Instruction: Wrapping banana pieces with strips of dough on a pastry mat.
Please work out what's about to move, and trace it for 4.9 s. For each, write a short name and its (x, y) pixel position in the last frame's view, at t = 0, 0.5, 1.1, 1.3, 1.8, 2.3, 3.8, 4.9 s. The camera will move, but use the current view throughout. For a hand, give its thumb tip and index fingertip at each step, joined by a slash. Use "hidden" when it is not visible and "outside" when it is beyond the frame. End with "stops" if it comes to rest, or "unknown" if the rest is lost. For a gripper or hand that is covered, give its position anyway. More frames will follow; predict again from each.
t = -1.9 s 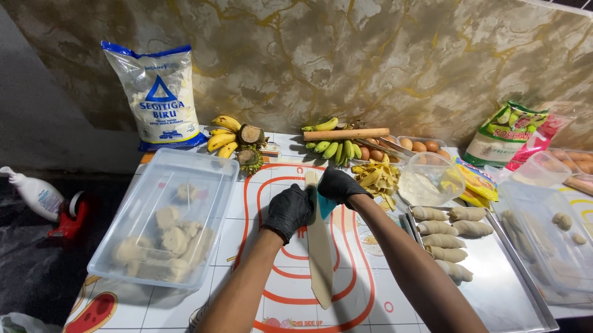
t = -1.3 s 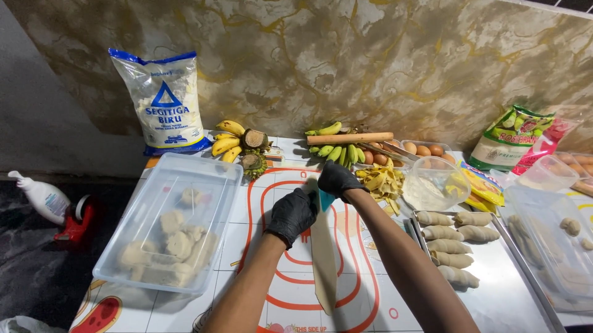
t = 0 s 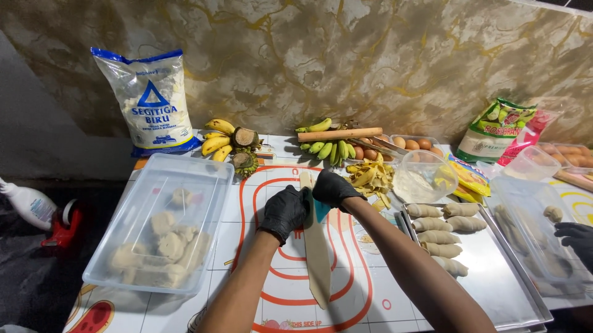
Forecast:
blue plastic dough scraper: (321, 209) (320, 212) (322, 221) (323, 227) (328, 242) (333, 257) (359, 332) (404, 232)
left hand: (309, 198)/(301, 192) (306, 197)/(300, 192) (303, 202)/(308, 187) (304, 200)/(307, 188) (305, 201)/(307, 188) (304, 200)/(307, 189) (305, 200)/(309, 189) (286, 185)/(287, 171)
right hand: (316, 190)/(325, 181) (314, 193)/(324, 183) (315, 203)/(326, 191) (315, 206)/(326, 193) (321, 216)/(331, 202) (327, 232)/(332, 217) (345, 249)/(347, 234) (323, 223)/(325, 210)

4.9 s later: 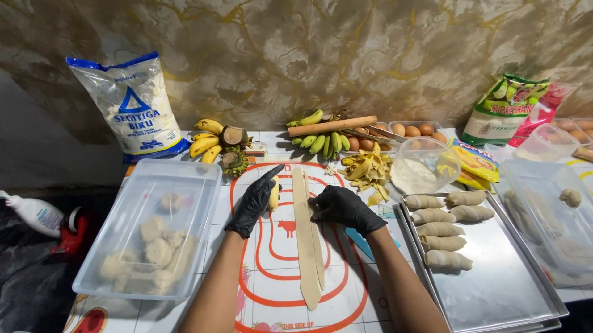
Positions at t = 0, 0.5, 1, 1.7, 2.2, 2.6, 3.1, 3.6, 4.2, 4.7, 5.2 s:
thin dough offcut: (318, 252) (316, 254) (345, 263) (341, 172) (330, 170) (330, 172) stops
peeled banana piece: (274, 194) (274, 194) (274, 194) (274, 194) (274, 194) (277, 191) (284, 190) (313, 264) (332, 272) (330, 273) (333, 264)
left hand: (276, 183)/(278, 168) (267, 185)/(270, 174) (270, 188)/(272, 176) (274, 182)/(276, 168) (275, 181)/(276, 166) (276, 182)/(271, 164) (284, 181)/(277, 185) (278, 242)/(279, 233) (311, 305)/(308, 273) (308, 318)/(312, 274) (305, 294)/(314, 274)
right hand: (314, 221)/(316, 207) (314, 226)/(317, 220) (348, 237)/(349, 235) (339, 164)/(343, 162) (333, 170)/(334, 164) (322, 180)/(321, 173) (289, 202)/(287, 180) (322, 275)/(317, 254) (339, 283)/(337, 264) (336, 286)/(335, 264) (339, 276)/(339, 257)

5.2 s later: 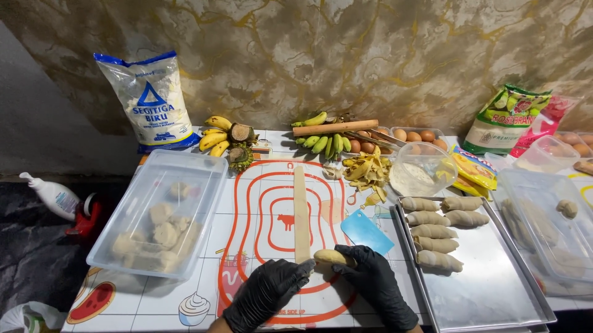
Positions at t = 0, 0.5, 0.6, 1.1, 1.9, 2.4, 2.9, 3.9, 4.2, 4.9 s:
peeled banana piece: (332, 257) (333, 252) (333, 252) (330, 254) (320, 279) (321, 277) (315, 271) (306, 263) (306, 260) (304, 252)
left hand: (303, 280)/(311, 262) (308, 288)/(311, 274) (307, 290)/(312, 270) (305, 286)/(311, 275) (304, 291)/(303, 278) (302, 289)/(300, 273) (302, 277)/(299, 267) (295, 259)/(295, 256) (303, 268)/(299, 259) (294, 254)/(286, 254)
right hand: (336, 267)/(337, 249) (338, 264)/(338, 246) (338, 263)/(339, 246) (333, 265)/(334, 249) (323, 294)/(323, 268) (322, 295)/(320, 262) (328, 273)/(323, 257) (324, 257)/(314, 246) (322, 254)/(313, 241) (324, 247)/(308, 235)

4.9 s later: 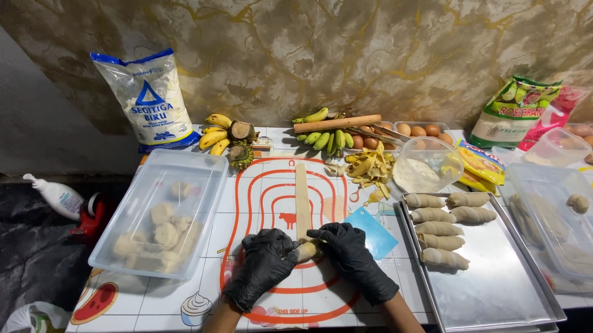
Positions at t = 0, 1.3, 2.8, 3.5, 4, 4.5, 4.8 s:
long wide dough strip: (303, 222) (303, 213) (301, 202) (301, 197) (300, 194) (300, 186) (298, 185)
peeled banana piece: (307, 250) (303, 235) (299, 217) (298, 208) (301, 202) (300, 191) (298, 187)
left hand: (296, 252)/(288, 252) (293, 235)/(295, 230) (298, 217)/(294, 212) (296, 211)/(289, 204) (293, 197)/(287, 200) (291, 186)/(289, 186) (290, 196)/(290, 181)
right hand: (326, 245)/(310, 233) (317, 231)/(311, 224) (313, 211)/(312, 206) (315, 206)/(309, 202) (321, 201)/(310, 196) (321, 189)/(306, 180) (314, 190)/(305, 180)

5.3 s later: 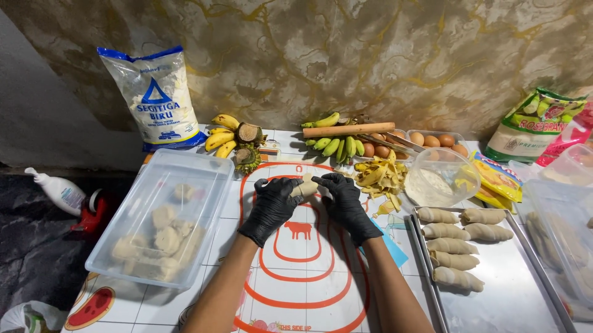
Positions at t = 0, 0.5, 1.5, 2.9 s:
long wide dough strip: (305, 189) (309, 191) (307, 201) (307, 205)
peeled banana piece: (305, 190) (309, 191) (307, 201) (307, 205)
right hand: (323, 198)/(316, 179) (322, 196)/(324, 192) (315, 192)/(319, 190) (316, 188)/(318, 188)

